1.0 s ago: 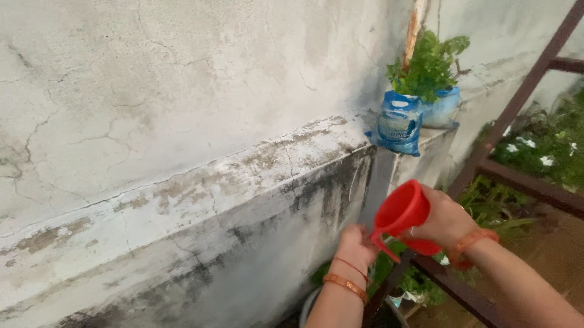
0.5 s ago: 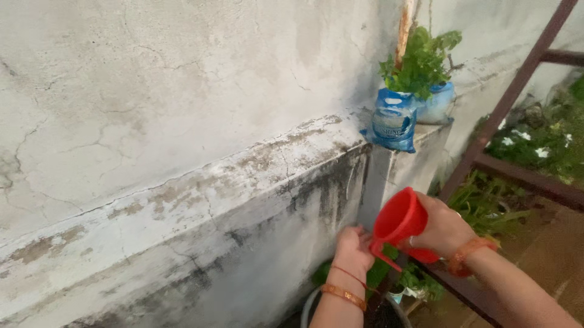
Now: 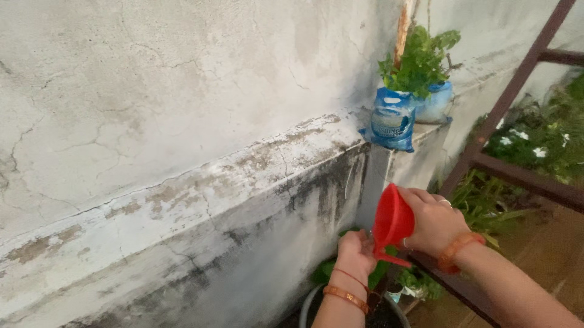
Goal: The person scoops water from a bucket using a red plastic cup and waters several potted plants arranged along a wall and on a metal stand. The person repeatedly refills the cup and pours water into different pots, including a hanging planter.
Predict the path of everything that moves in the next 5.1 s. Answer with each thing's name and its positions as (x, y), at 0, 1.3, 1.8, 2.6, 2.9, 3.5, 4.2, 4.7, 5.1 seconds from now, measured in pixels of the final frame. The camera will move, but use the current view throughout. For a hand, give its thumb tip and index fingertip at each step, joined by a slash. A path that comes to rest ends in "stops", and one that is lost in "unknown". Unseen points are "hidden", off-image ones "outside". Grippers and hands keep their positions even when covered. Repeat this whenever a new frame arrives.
red plastic cup: (400, 221) (400, 220) (396, 219) (393, 231) (394, 236) (390, 256) outside outside outside
left hand: (361, 232)/(367, 230) (365, 235)/(376, 233) (364, 235)/(370, 236) (360, 237)/(366, 235) (359, 229)/(363, 231) (369, 251)/(365, 239) outside outside outside
right hand: (403, 246)/(400, 186) (404, 245)/(399, 186) (396, 241)/(381, 181) (395, 258)/(377, 196) (398, 262)/(383, 202) (383, 285)/(400, 224) outside/(405, 299) outside outside

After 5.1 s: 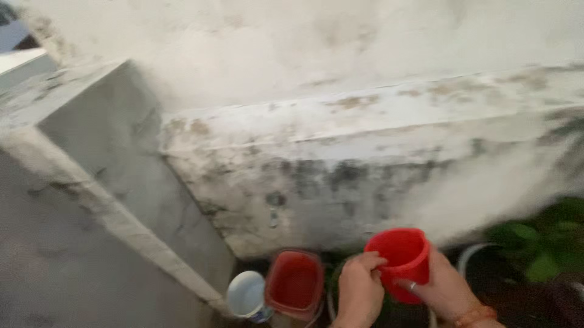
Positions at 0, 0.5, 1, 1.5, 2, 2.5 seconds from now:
red plastic cup: (401, 261) (308, 271) (288, 265) (280, 268) (284, 275) (284, 275)
left hand: (374, 273)/(384, 263) (278, 276)/(286, 271) (271, 272)/(276, 259) (288, 270)/(289, 266) (287, 262)/(288, 252) (316, 267)/(314, 247)
right hand: (393, 278)/(403, 239) (312, 284)/(320, 259) (304, 278)/(317, 254) (309, 270)/(303, 260) (304, 275)/(302, 252) (341, 283)/(335, 249)

